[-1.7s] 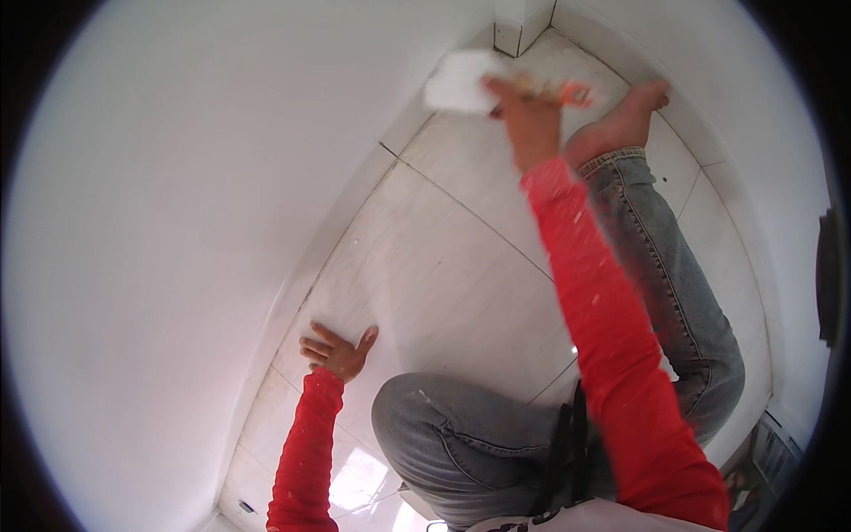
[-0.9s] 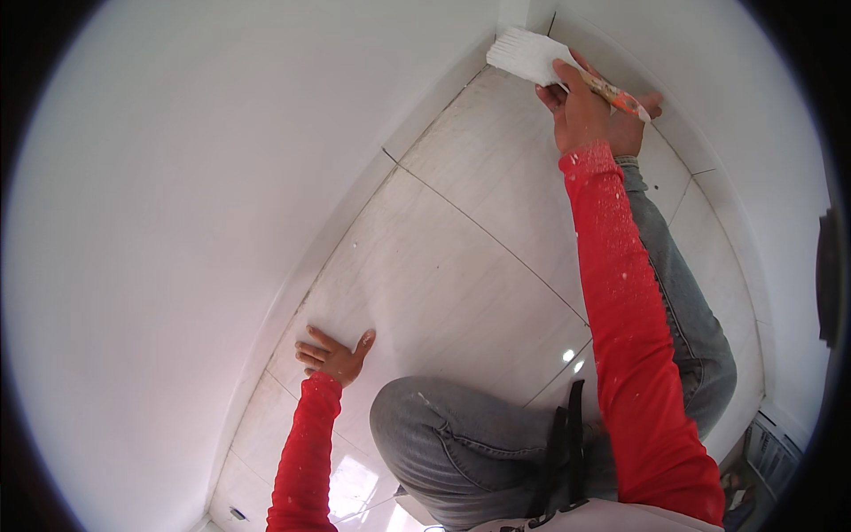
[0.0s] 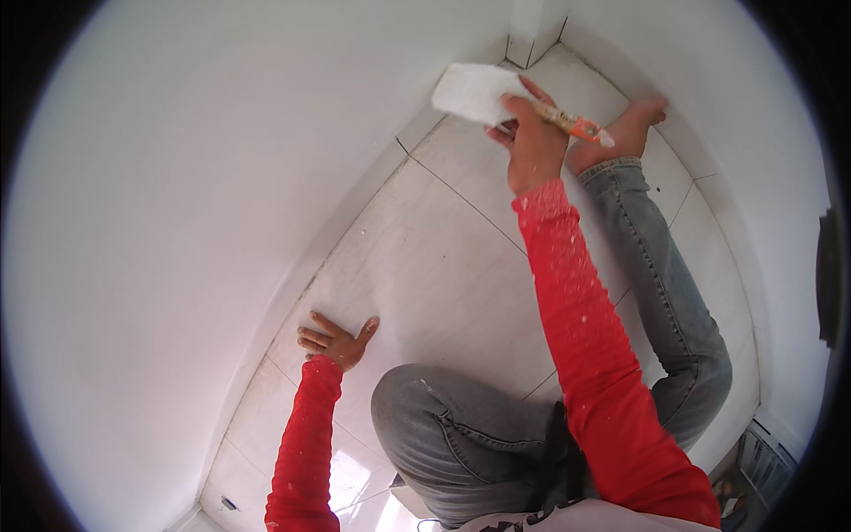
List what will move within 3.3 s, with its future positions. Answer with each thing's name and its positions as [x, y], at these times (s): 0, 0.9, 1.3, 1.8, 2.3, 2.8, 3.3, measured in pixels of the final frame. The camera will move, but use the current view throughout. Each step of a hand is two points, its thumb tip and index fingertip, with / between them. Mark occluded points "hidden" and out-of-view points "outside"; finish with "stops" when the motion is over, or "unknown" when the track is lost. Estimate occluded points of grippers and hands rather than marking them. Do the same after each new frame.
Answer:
wide paintbrush with orange-tipped handle: [503, 101] [506, 231] [553, 130] [542, 63] [379, 254] [403, 208] [539, 70]
right hand: [497, 105]/[506, 86] [530, 219]/[519, 227] [564, 132]/[552, 134] [550, 62]/[548, 68] [393, 235]/[395, 237] [409, 200]/[415, 202] [543, 68]/[541, 79]

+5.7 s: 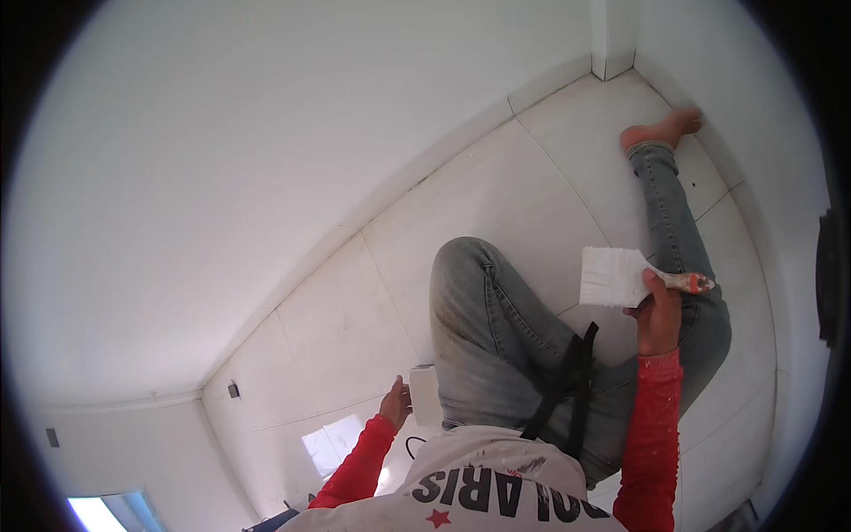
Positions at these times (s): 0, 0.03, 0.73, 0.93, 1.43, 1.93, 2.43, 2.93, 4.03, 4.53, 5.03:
wide paintbrush with orange-tipped handle: [636, 278] [640, 279] [439, 339] [446, 347] [537, 329] [538, 339] [561, 316] [624, 287] [684, 258] [691, 257] [623, 267]
small rectangular paint tub: [425, 395] [429, 394] [380, 346] [423, 327] [480, 305] [519, 288] [516, 289] [531, 276] [612, 248] [628, 292] [628, 292]
left hand: [403, 378]/[422, 382] [405, 376]/[424, 379] [348, 328]/[389, 311] [377, 310]/[428, 289] [419, 276]/[468, 254] [433, 255]/[481, 235] [434, 250]/[481, 230] [481, 239]/[520, 232] [599, 257]/[596, 226] [546, 241]/[538, 216] [326, 380]/[312, 368]
right hand: [653, 271]/[642, 270] [655, 272]/[644, 270] [440, 343]/[438, 307] [428, 357]/[425, 324] [513, 329]/[522, 292] [529, 344]/[533, 304] [536, 334]/[537, 298] [625, 288]/[628, 259] [704, 263]/[700, 246] [710, 259]/[706, 243] [641, 266]/[640, 241]

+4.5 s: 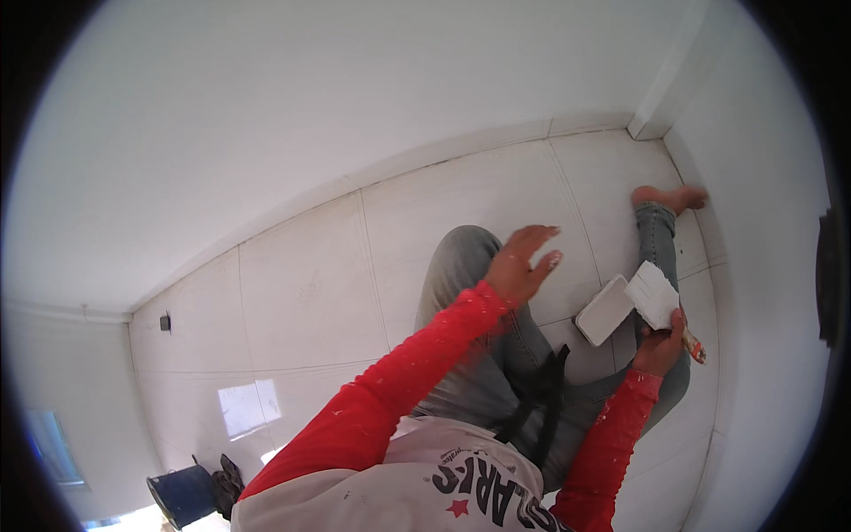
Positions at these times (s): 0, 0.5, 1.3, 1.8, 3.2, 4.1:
wide paintbrush with orange-tipped handle: [661, 306] [616, 297] [149, 236] [339, 295] [308, 217] [449, 165]
left hand: [550, 257]/[547, 234] [264, 345]/[251, 329] [275, 361]/[262, 341] [265, 328]/[258, 314] unknown
right hand: [679, 311]/[676, 299] [637, 297]/[635, 278] [141, 240]/[158, 218] [323, 294]/[356, 271] [305, 212]/[325, 201] [445, 163]/[451, 162]

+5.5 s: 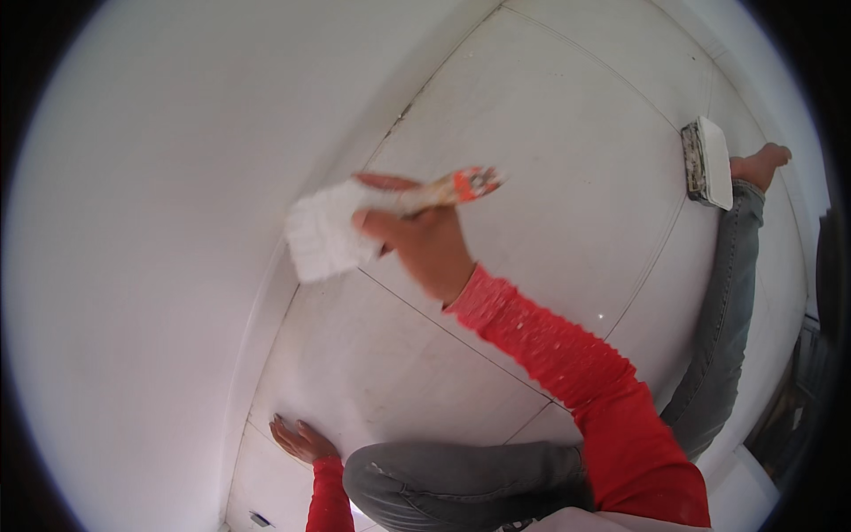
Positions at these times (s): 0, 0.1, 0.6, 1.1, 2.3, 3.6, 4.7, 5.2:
wide paintbrush with orange-tipped handle: [366, 219] [426, 113] [411, 162] [348, 363] [269, 374] [282, 360] [291, 347] [251, 434]
left hand: [298, 422]/[276, 416] [299, 421]/[277, 416] [305, 419]/[279, 413] [308, 408]/[280, 406] [294, 482]/[287, 490] stops
right hand: [367, 202]/[368, 168] [435, 101]/[430, 86] [398, 162]/[424, 134] [343, 366]/[347, 328] [254, 387]/[266, 346] [283, 375]/[297, 352] [288, 354]/[298, 345] [253, 441]/[258, 429]

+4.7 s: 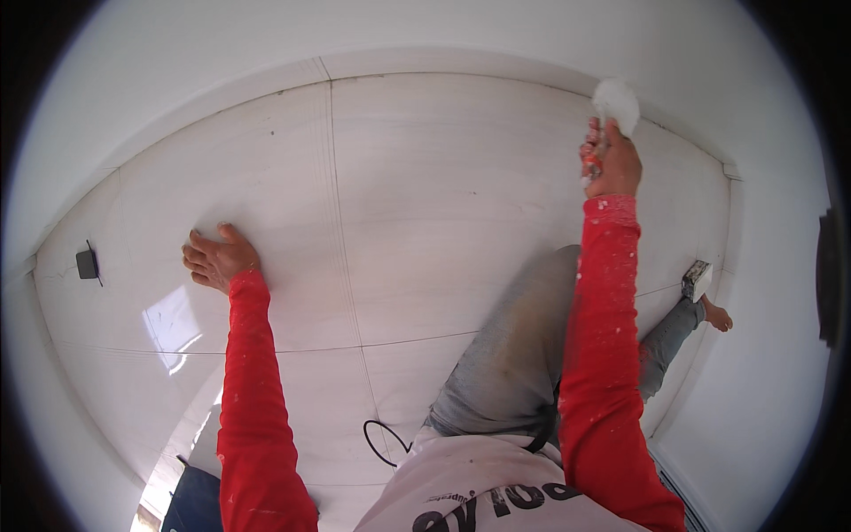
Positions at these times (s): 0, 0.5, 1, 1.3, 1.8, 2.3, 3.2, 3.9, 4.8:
wide paintbrush with orange-tipped handle: [609, 120] [431, 87] [350, 99] [352, 98] [423, 91] [449, 93] [471, 142] [593, 118] [561, 100]
right hand: [602, 118]/[594, 119] [434, 94]/[438, 94] [338, 97]/[355, 104] [350, 108]/[363, 102] [407, 90]/[417, 95] [451, 103]/[454, 91] [499, 155]/[510, 123] [584, 123]/[598, 112] [547, 104]/[569, 94]

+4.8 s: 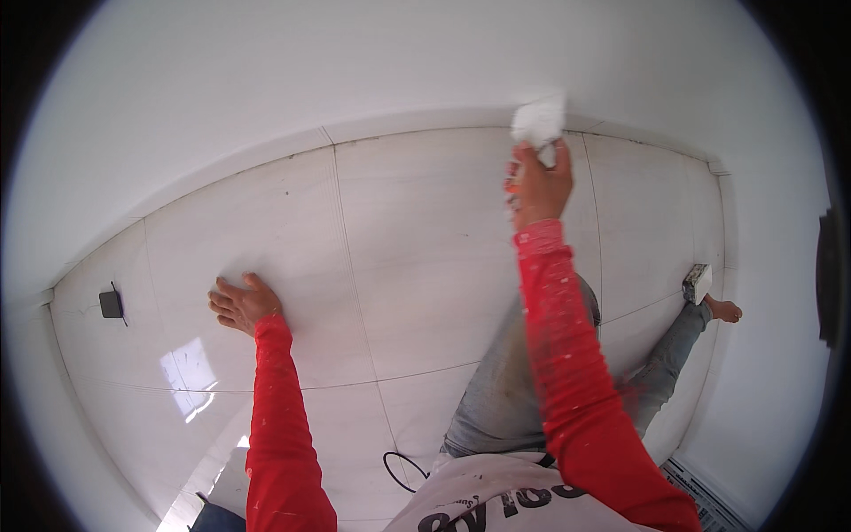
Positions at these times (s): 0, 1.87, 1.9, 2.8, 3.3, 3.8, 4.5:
wide paintbrush with orange-tipped handle: [533, 140] [659, 358] [660, 358] [660, 355] [661, 357] [657, 282] [571, 153]
left hand: [245, 275]/[217, 280] [489, 65]/[461, 81] [490, 66]/[463, 83] [495, 59]/[461, 89] [456, 65]/[431, 86] [293, 273]/[272, 272] [279, 276]/[256, 280]
right hand: [520, 146]/[541, 132] [659, 369]/[663, 361] [659, 370]/[663, 361] [659, 365]/[663, 357] [660, 367]/[664, 359] [663, 297]/[664, 279] [583, 172]/[572, 149]

